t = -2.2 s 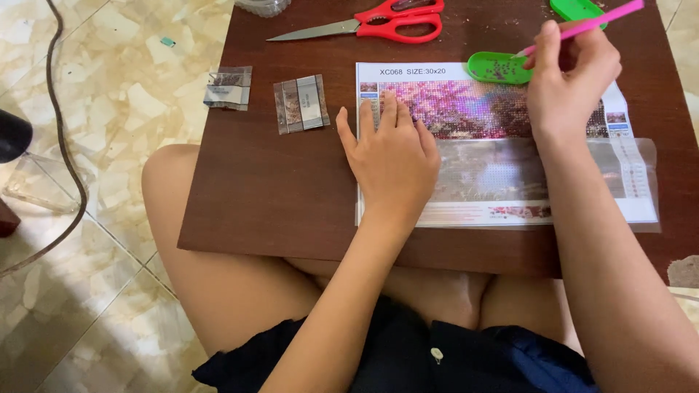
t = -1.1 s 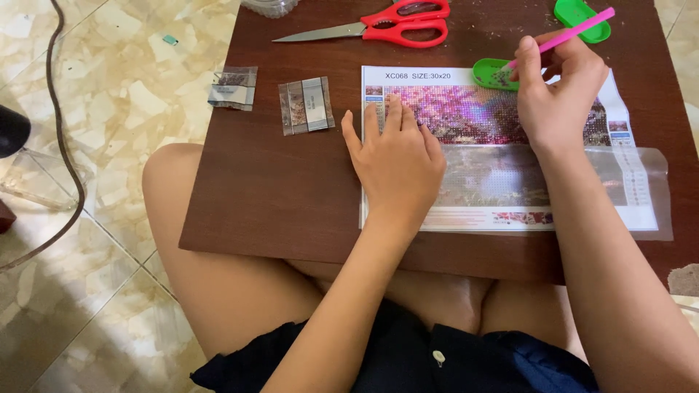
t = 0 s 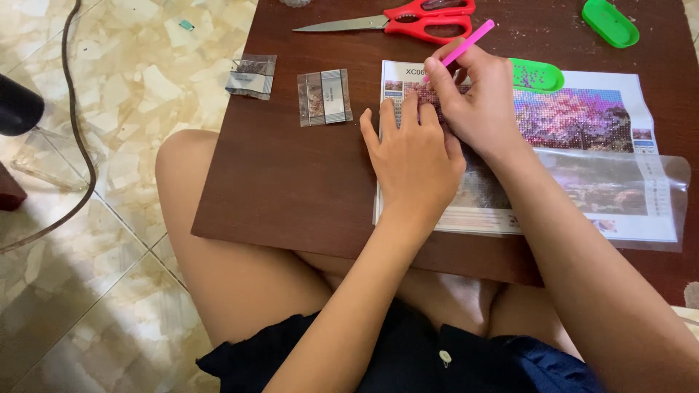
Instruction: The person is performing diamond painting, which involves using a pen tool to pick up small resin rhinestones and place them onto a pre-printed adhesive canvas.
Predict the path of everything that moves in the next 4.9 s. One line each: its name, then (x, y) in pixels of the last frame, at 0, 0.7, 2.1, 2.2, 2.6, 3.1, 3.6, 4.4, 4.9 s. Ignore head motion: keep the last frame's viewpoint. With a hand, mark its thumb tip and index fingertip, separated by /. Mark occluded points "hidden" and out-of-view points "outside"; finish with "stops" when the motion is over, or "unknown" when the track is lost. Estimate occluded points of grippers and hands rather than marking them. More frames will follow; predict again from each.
pink diamond painting pen: (458, 51) (489, 38) (647, 111) stops
left hand: (444, 134)/(429, 118) (445, 131)/(428, 115) (462, 119)/(440, 82) (473, 114)/(454, 79) (482, 111)/(461, 83) (479, 113)/(458, 80) (457, 87)/(453, 78) (453, 90)/(468, 85) (456, 89)/(477, 85)
right hand: (430, 60)/(430, 68) (457, 37)/(454, 52) (617, 98)/(594, 110) (618, 96)/(596, 110) (618, 98)/(595, 113) (614, 98)/(599, 114) stops

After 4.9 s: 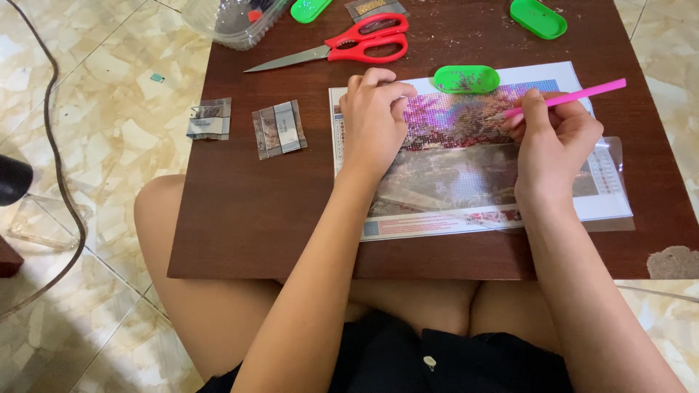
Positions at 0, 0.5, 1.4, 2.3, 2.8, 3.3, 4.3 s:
pink diamond painting pen: (561, 99) (581, 74) (530, 49) (531, 47) (430, 92) (402, 101) (460, 81)
left hand: (397, 103)/(415, 97) (396, 103)/(415, 96) (387, 116)/(402, 105) (386, 149)/(356, 116) (381, 155)/(353, 127) (377, 158)/(355, 135) (377, 155)/(355, 135)
right hand: (532, 91)/(522, 108) (546, 68)/(530, 82) (505, 44)/(499, 68) (506, 40)/(498, 57) (399, 93)/(394, 111) (377, 106)/(380, 116) (431, 77)/(423, 100)

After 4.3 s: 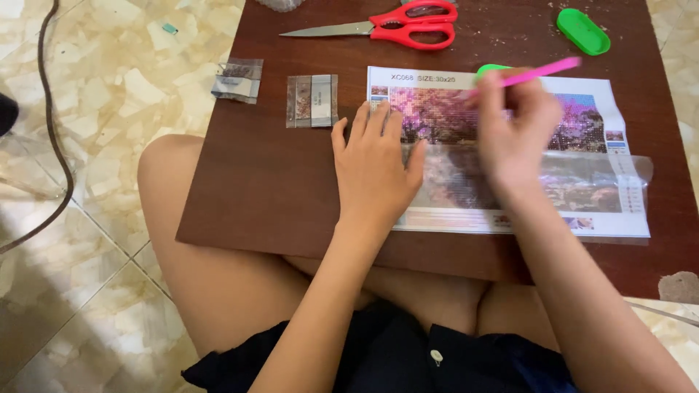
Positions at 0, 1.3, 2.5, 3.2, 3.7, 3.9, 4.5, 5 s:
pink diamond painting pen: (519, 79) (551, 59) (458, 88) (507, 69) (576, 54) (560, 54) stops
left hand: (420, 142)/(398, 119) (421, 141)/(407, 116) (420, 142)/(403, 116) (419, 142)/(403, 118) (421, 140)/(414, 119) stops
right hand: (490, 70)/(473, 94) (520, 55)/(515, 68) (430, 92)/(432, 106) (473, 66)/(467, 74) (548, 51)/(538, 61) (530, 50)/(525, 63) (522, 53)/(517, 68) (526, 52)/(523, 67)

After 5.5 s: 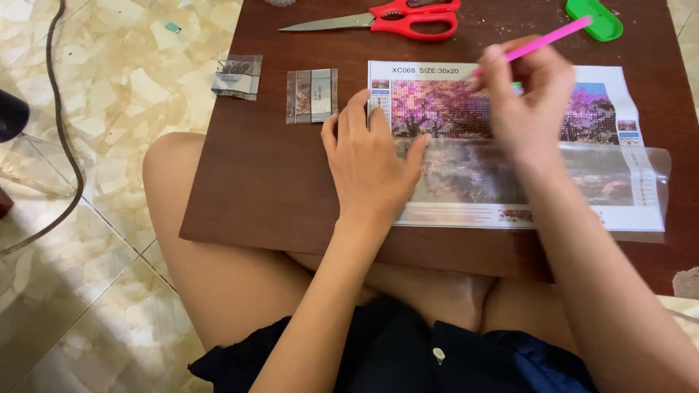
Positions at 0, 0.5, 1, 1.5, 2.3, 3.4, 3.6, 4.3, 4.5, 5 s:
pink diamond painting pen: (529, 48) (444, 78) (434, 84) (468, 73) stops
left hand: (427, 133)/(383, 115) (421, 139)/(381, 119) (414, 139)/(379, 117) (422, 137)/(392, 123) (393, 124)/(380, 131) (371, 141)/(357, 109) (372, 121)/(375, 113) (401, 140)/(381, 118) (394, 137)/(362, 113) (401, 113)/(378, 110)
right hand: (490, 46)/(485, 61) (413, 84)/(412, 95) (404, 93)/(403, 101) (435, 71)/(432, 89) (435, 72)/(430, 94) stops

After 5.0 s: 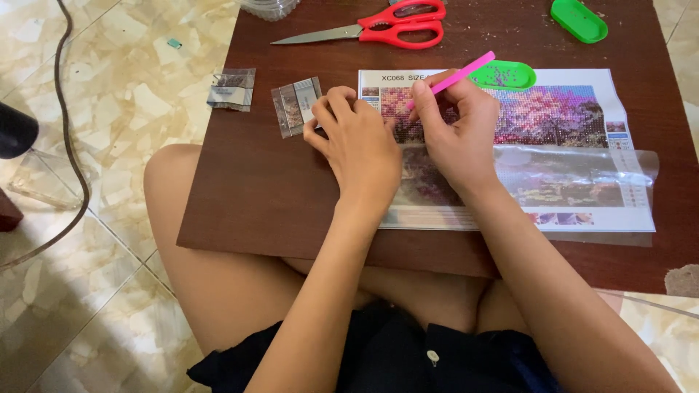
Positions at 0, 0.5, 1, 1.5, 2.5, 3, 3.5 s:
left hand: (389, 120)/(367, 117) (384, 146)/(379, 134) (358, 141)/(346, 114) (382, 145)/(373, 125) (360, 113)/(356, 113) (383, 128)/(376, 131) (371, 124)/(375, 122)

